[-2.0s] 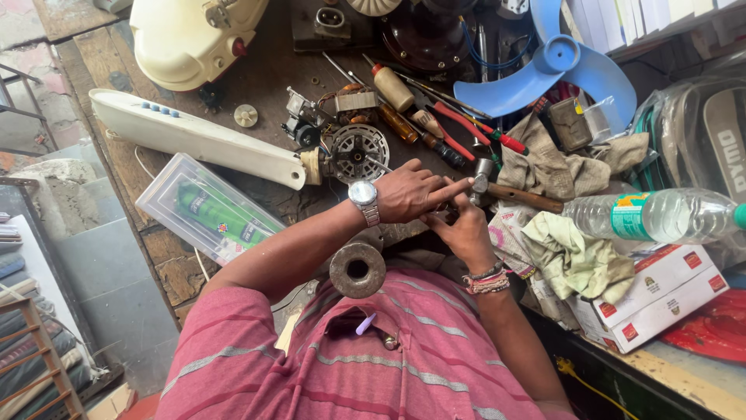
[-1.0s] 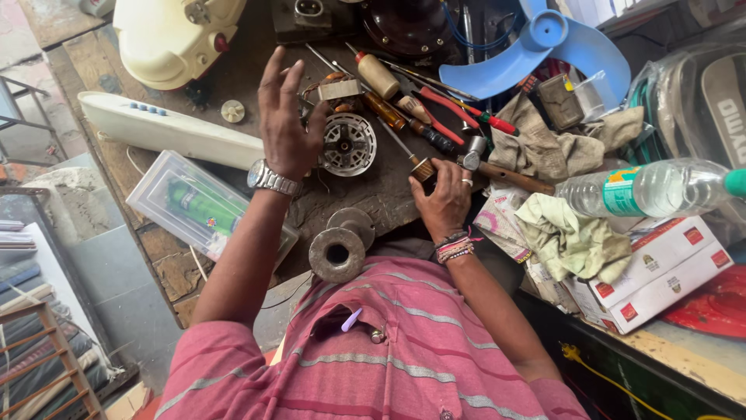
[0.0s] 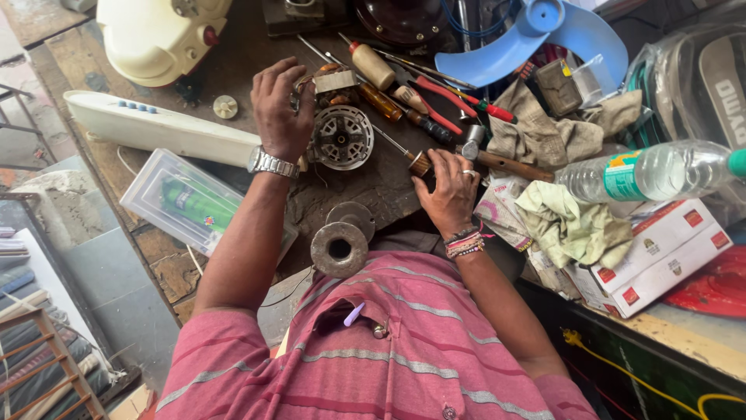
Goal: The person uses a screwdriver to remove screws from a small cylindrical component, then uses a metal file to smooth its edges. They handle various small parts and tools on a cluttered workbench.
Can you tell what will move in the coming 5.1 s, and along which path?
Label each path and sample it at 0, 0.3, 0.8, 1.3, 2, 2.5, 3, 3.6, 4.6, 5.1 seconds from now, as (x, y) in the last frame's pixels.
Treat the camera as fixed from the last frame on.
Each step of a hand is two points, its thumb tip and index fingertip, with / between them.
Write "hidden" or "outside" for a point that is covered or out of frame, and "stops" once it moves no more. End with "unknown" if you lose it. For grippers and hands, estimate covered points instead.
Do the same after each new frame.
right hand: (415, 181)/(432, 152) (422, 178)/(439, 151) (422, 174)/(436, 149) (415, 175)/(434, 151) (409, 177)/(423, 147) (409, 173)/(404, 151) (409, 175)/(409, 143) (409, 174)/(413, 144) (409, 176)/(409, 149) (408, 176)/(407, 146)

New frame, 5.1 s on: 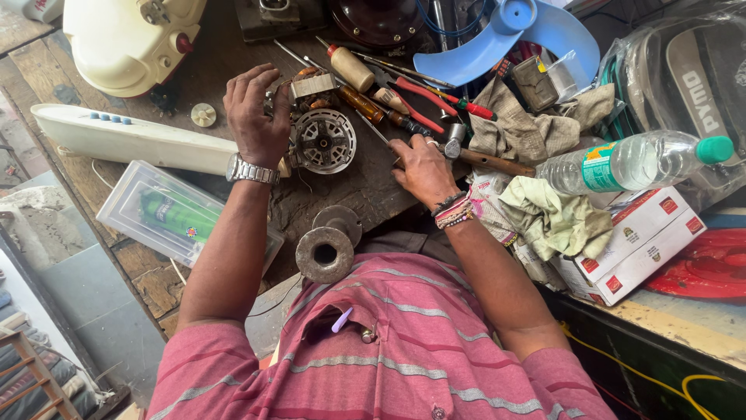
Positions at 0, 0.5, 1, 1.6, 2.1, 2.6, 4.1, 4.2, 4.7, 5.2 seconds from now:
motor rotor with steel shaft: (392, 147) (395, 153) (390, 137) (371, 141) (382, 155) stops
left hand: (285, 88)/(277, 74) (311, 105)/(308, 96) (368, 156)/(380, 144) (373, 158)/(371, 139) (380, 178)/(372, 146) (376, 178)/(372, 139) (378, 171)/(372, 149) stops
right hand: (394, 175)/(391, 144) (392, 174)/(397, 144) (378, 156)/(407, 137) (379, 166)/(385, 155) (407, 148)/(402, 148) (391, 153)/(389, 153) (388, 151)/(387, 159) stops

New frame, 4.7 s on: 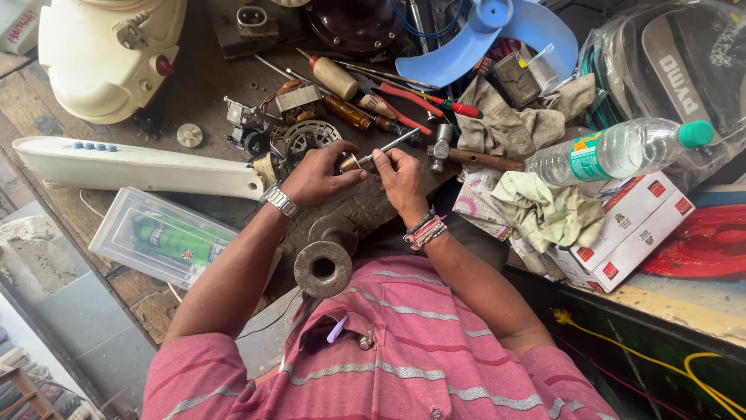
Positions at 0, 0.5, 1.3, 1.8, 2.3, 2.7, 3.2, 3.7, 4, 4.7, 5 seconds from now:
motor rotor with steel shaft: (366, 159) (366, 159) (345, 128) (344, 131) (348, 133) (350, 134) stops
curled tan piece of sandpaper: (375, 105) (375, 105) (380, 105) (384, 125) (390, 145) (379, 131) (372, 131) (400, 112) (401, 110) (389, 120) (391, 118)
left hand: (364, 178)/(353, 149) (364, 178)/(353, 148) (350, 142)/(336, 120) (350, 142)/(336, 123) (352, 147)/(338, 126) (353, 149)/(340, 128) (355, 152)/(342, 129) (355, 153)/(341, 130) (355, 155)/(344, 127) (354, 153)/(356, 130) (354, 152)/(354, 130)
right hand: (374, 150)/(373, 164) (370, 154)/(375, 164) (375, 116)/(394, 92) (391, 125)/(396, 116) (379, 143)/(393, 114) (372, 137)/(390, 107) (364, 130)/(368, 124) (385, 118)/(392, 109) (385, 115)/(392, 118) (379, 124)/(386, 116) (379, 122)/(386, 113)

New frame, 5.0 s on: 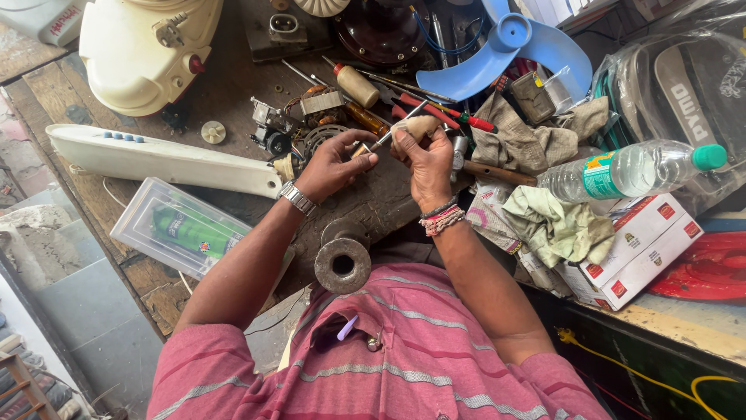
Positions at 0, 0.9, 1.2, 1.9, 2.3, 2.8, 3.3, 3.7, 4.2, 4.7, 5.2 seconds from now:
curled tan piece of sandpaper: (415, 128) (402, 137) (401, 141) (406, 135) (408, 132) (410, 133) (448, 126) (450, 126) (416, 133) (410, 136) (406, 137)
right hand: (401, 132)/(408, 124) (386, 141)/(397, 135) (383, 142)/(395, 135) (384, 143)/(397, 131) (388, 140)/(403, 125) (389, 137)/(408, 124) (429, 127)/(443, 119) (431, 128)/(445, 120) (395, 138)/(408, 127) (391, 140)/(401, 133) (387, 144)/(398, 132)

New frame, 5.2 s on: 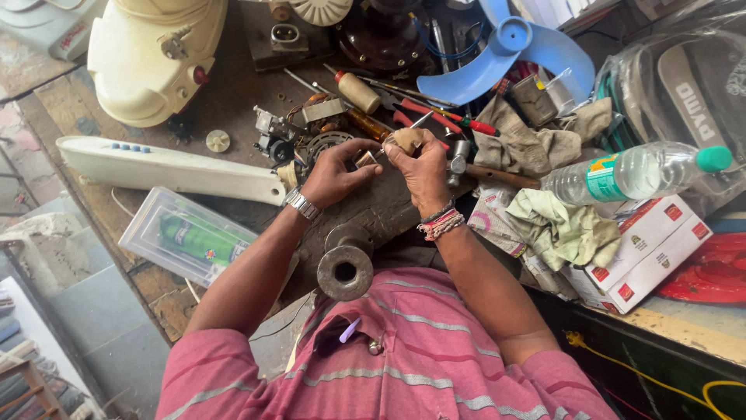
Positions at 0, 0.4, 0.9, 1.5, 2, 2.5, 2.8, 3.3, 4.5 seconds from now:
curled tan piece of sandpaper: (406, 140) (411, 137) (408, 143) (429, 139) (389, 164) stops
right hand: (388, 147)/(398, 134) (391, 144)/(401, 133) (389, 147)/(399, 140) (404, 146)/(418, 135) (399, 146)/(396, 147) (383, 142)/(384, 150) (388, 137)/(384, 151) (385, 146)/(385, 152) (387, 150)/(384, 153)

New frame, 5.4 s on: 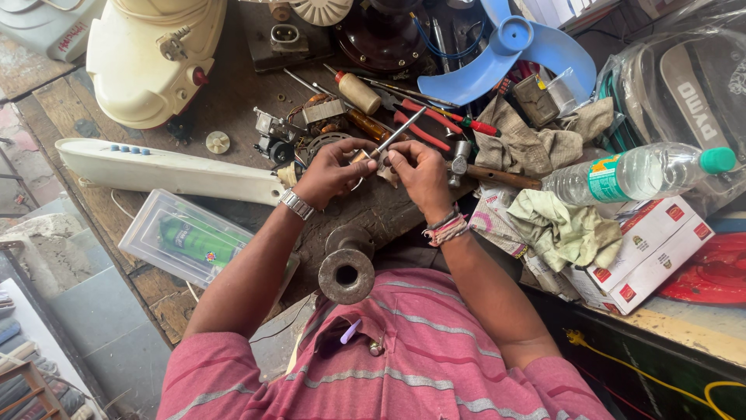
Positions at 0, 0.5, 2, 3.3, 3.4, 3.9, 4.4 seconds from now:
motor rotor with steel shaft: (373, 154) (370, 152) (353, 127) (351, 123) stops
left hand: (373, 165)/(375, 147) (369, 162)/(372, 145) (356, 148)/(351, 122) (357, 146)/(349, 117) (357, 145)/(349, 116) (356, 143)/(346, 116) (356, 139)/(345, 111)
right hand: (391, 152)/(387, 151) (382, 174)/(375, 136) (389, 200)/(390, 183) (389, 200)/(397, 196) stops

